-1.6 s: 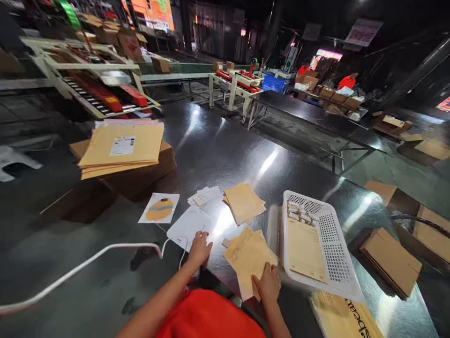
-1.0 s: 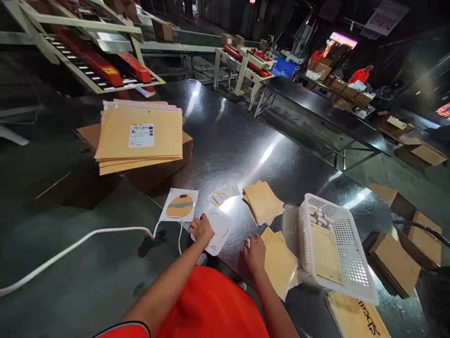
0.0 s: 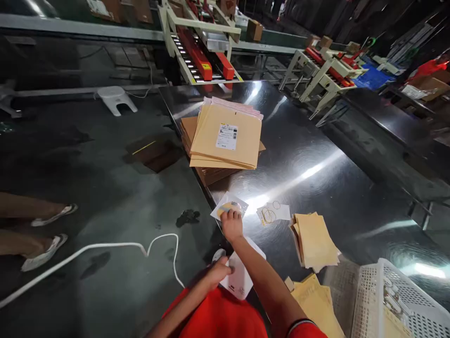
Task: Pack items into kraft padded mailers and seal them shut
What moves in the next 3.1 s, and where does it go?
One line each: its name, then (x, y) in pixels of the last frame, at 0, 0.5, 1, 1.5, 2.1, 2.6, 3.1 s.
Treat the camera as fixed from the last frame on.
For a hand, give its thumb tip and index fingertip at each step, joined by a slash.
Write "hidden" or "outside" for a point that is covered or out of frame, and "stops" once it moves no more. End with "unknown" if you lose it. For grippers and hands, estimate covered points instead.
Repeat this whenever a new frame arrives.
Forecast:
white flat pouch: (243, 269) (256, 278) (268, 323) (254, 285) (262, 283) (282, 308) outside
clear packet with orange round pad: (229, 208) (272, 252) (276, 278) hidden hidden hidden hidden
small beige sachet: (289, 284) (288, 285) (287, 287) (287, 289) (274, 276) (284, 296) hidden
left hand: (240, 269)/(238, 265) (254, 256)/(254, 258) (274, 300)/(273, 290) (258, 272)/(252, 261) (265, 272)/(257, 260) (290, 302)/(282, 291) unknown
right hand: (226, 219)/(224, 214) (276, 263)/(283, 262) (274, 294)/(284, 284) (301, 289)/(297, 286) (281, 283)/(282, 280) (294, 312)/(304, 316) outside

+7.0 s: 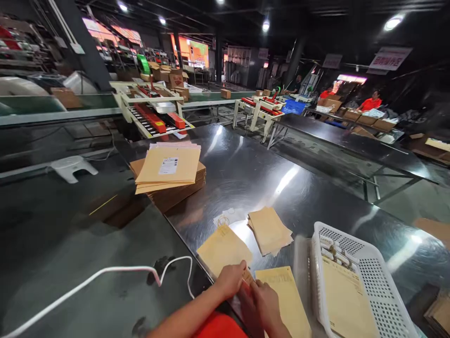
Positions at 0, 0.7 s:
plain kraft flat packet: (224, 251) (230, 261)
right hand: (250, 292)/(248, 291) (254, 300)/(261, 268)

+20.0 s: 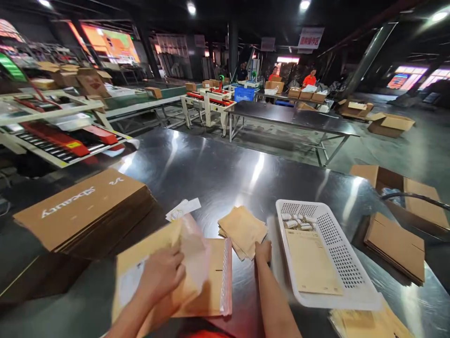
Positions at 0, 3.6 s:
kraft padded mailer with shipping label: (158, 270) (184, 274)
bundle of kraft flat packets: (243, 231) (269, 294)
left hand: (175, 263)/(173, 272) (222, 286)/(224, 277)
right hand: (257, 241)/(263, 242) (288, 287)/(290, 272)

